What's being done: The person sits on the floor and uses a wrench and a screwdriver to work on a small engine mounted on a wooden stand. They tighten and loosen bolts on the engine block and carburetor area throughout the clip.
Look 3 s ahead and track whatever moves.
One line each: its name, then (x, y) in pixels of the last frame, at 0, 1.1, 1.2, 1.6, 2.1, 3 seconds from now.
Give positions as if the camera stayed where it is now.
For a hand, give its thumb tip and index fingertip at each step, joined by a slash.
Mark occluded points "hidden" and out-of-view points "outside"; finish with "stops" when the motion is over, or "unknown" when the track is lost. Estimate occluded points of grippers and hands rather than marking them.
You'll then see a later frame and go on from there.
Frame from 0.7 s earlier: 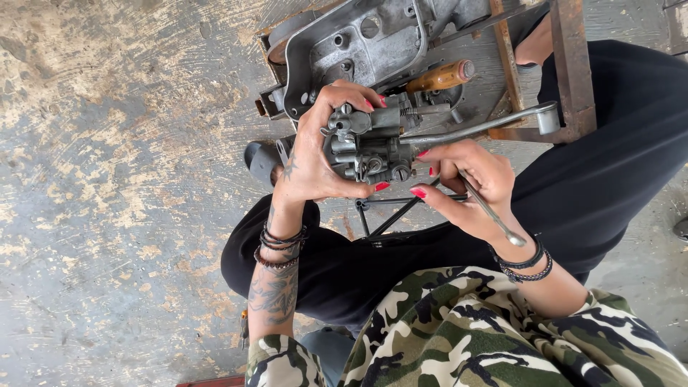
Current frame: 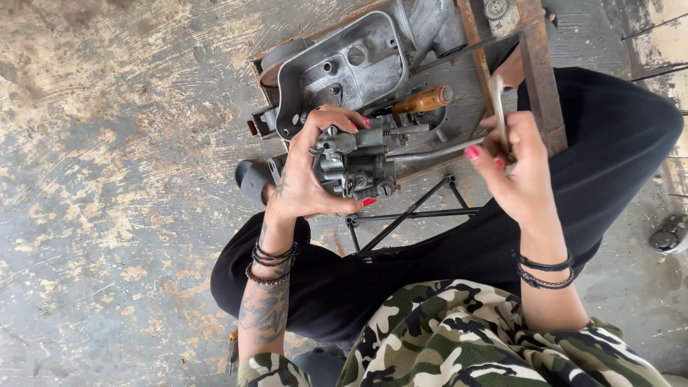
silver combination wrench: (501, 124) (353, 112) stops
red-handled brush: hidden outside outside outside outside (413, 199)
left hand: (368, 195)/(349, 132) (372, 200)/(355, 110) (370, 200)/(356, 111) (369, 197)/(360, 114) (366, 191)/(358, 108) (366, 192)/(356, 107)
right hand: (468, 149)/(482, 126) (395, 103)/(390, 89) (438, 54)/(433, 42) outside outside (420, 211)/(415, 223)

